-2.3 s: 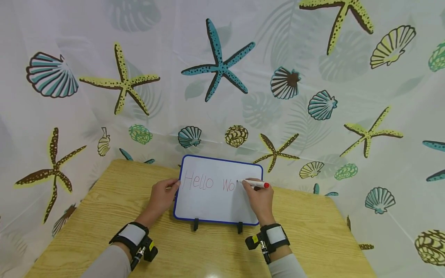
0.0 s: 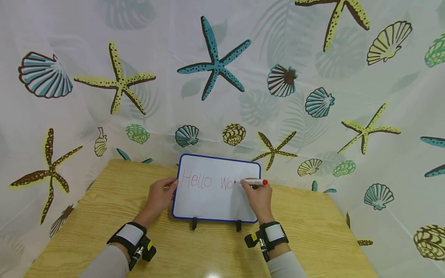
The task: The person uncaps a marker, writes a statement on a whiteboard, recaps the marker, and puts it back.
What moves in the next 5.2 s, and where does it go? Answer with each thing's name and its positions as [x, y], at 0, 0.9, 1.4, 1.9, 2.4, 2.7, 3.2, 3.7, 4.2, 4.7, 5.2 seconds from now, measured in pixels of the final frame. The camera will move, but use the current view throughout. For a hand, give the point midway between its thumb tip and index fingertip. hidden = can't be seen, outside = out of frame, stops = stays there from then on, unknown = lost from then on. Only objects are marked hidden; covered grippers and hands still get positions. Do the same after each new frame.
white marker with red end: [252, 182] [257, 183] [258, 183] [258, 183] [258, 182] [258, 183] [257, 184] [256, 186] [257, 186] [263, 185] [263, 185]
right hand: [243, 179] [247, 179] [248, 179] [248, 179] [248, 178] [248, 178] [247, 181] [246, 184] [247, 185] [254, 182] [254, 182]

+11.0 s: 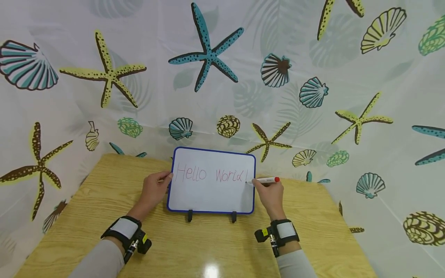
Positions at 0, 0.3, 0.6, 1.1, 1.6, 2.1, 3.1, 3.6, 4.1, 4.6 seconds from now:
white marker with red end: [264, 181] [264, 181] [264, 181] [271, 185] [283, 194] [282, 198] [244, 204] [239, 211] stops
red marker cap: hidden hidden hidden [142, 209] [142, 208] [141, 201] [209, 210] [215, 214] stops
left hand: [176, 172] [176, 172] [176, 172] [161, 178] [147, 201] [148, 200] [210, 206] [216, 210] stops
right hand: [256, 176] [256, 175] [257, 175] [260, 181] [271, 188] [270, 192] [235, 197] [227, 204] stops

